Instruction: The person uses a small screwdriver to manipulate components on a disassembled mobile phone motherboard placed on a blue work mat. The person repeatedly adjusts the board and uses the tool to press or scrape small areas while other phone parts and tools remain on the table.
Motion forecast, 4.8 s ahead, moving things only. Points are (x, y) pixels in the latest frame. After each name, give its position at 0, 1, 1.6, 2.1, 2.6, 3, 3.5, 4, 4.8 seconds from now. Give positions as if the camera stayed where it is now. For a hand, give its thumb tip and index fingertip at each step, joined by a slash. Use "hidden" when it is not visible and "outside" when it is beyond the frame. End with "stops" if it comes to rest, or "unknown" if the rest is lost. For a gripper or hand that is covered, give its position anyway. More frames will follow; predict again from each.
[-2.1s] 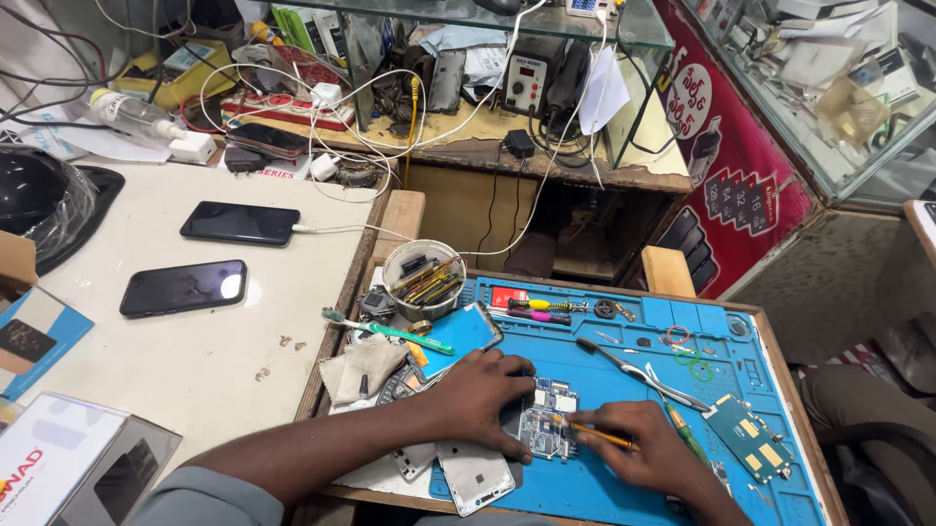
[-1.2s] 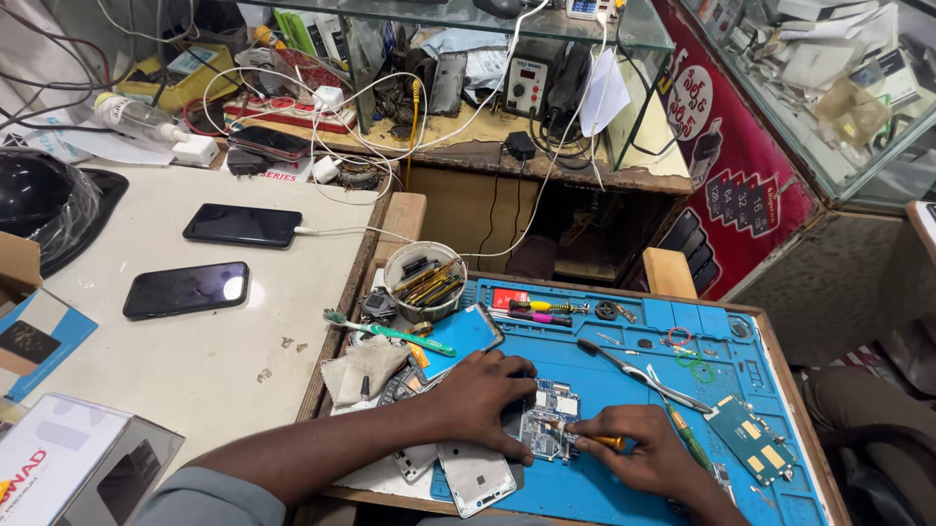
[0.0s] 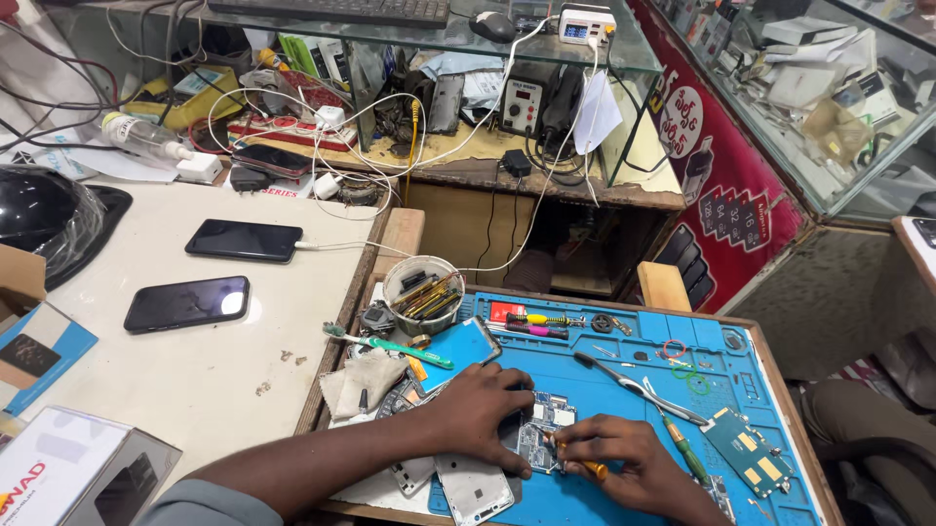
right hand: (571, 470)/(562, 456) (571, 472)/(563, 454) (574, 470)/(566, 454) (574, 475)/(569, 458) (571, 472)/(561, 448) (571, 472)/(564, 453) (570, 471)/(566, 454) (569, 473)/(562, 459) (570, 485)/(551, 475)

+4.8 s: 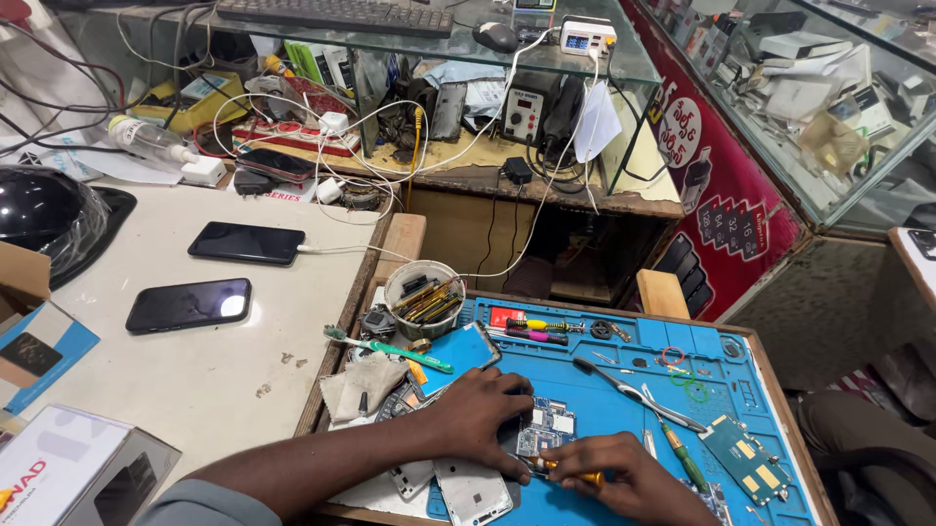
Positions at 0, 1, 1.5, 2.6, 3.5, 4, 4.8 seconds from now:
small orange-handled screwdriver: (573, 472) (574, 463) (571, 460) (562, 464) (560, 461) (558, 458) (567, 453)
left hand: (519, 485)/(523, 410) (510, 467)/(520, 423) (507, 450)/(523, 424) (516, 452)/(517, 429) (504, 464)/(517, 423) (508, 475)/(518, 422) (507, 453)/(521, 419)
right hand: (569, 488)/(550, 478) (564, 476)/(551, 464) (566, 473)/(541, 446) (569, 471)/(541, 450) (567, 465)/(547, 449) stops

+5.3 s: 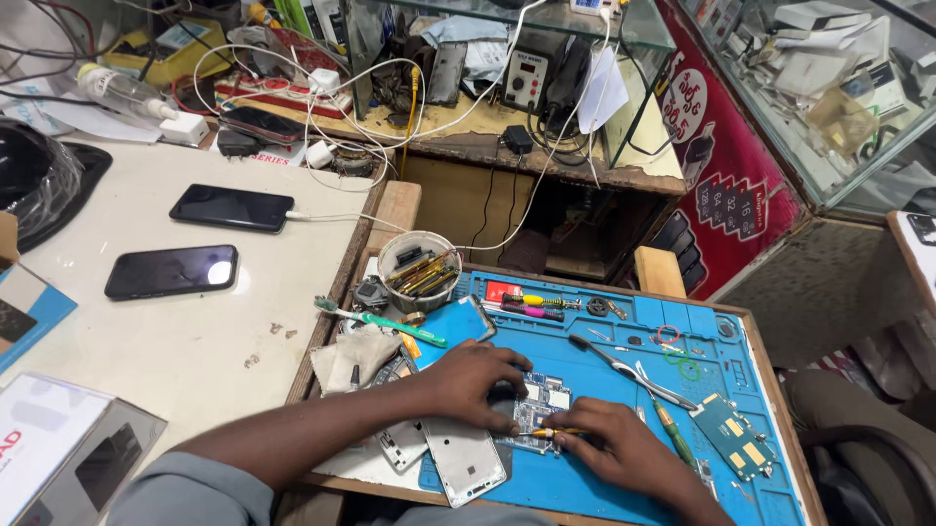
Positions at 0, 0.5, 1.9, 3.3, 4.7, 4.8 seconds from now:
right hand: (562, 443)/(544, 424) (565, 447)/(540, 426) (566, 432)/(550, 404) (558, 434)/(556, 413) (545, 442)/(549, 426) (543, 440)/(550, 427)

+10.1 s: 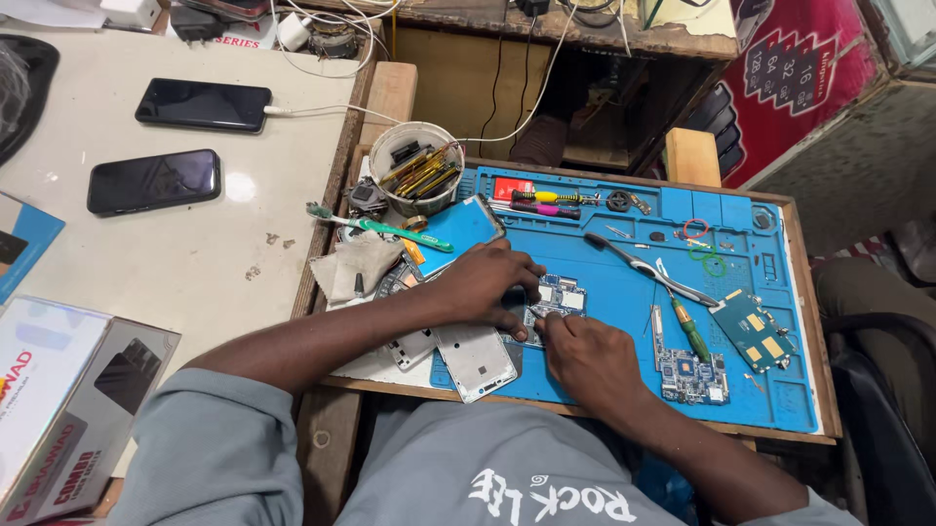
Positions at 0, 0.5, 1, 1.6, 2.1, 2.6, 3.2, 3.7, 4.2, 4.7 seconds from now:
small orange-handled screwdriver: (540, 314) (540, 314) (541, 312) (539, 313) (547, 314) (577, 315) (563, 329) (576, 336) (578, 345) (575, 328)
left hand: (518, 341)/(530, 298) (517, 341)/(530, 297) (519, 339)/(529, 295) (516, 336)/(530, 296) (519, 338)/(533, 293) (523, 333)/(534, 292) (521, 335)/(533, 303) (522, 331)/(528, 314) (533, 320)/(526, 309) (529, 319)/(524, 307)
right hand: (543, 332)/(554, 334) (555, 337)/(547, 318) (550, 333)/(553, 327) (543, 330)/(556, 330) (547, 322)/(553, 315) (568, 321)/(565, 302) (573, 344)/(550, 322) (557, 348)/(554, 335) (557, 351)/(554, 339) (569, 340)/(560, 322)

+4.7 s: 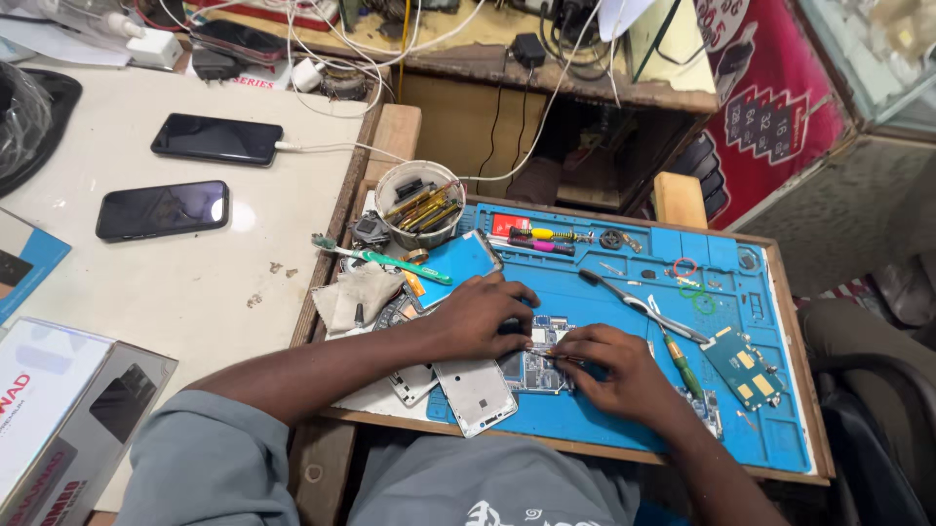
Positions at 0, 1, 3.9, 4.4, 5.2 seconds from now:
small orange-handled screwdriver: (570, 359) (592, 335) hidden (576, 350) hidden
blue phone motherboard with silver shields: (543, 354) (542, 345) (561, 330) stops
right hand: (565, 371)/(556, 353) (577, 350)/(586, 313) (573, 364)/(586, 342) (576, 363)/(593, 338) (574, 371)/(585, 333)

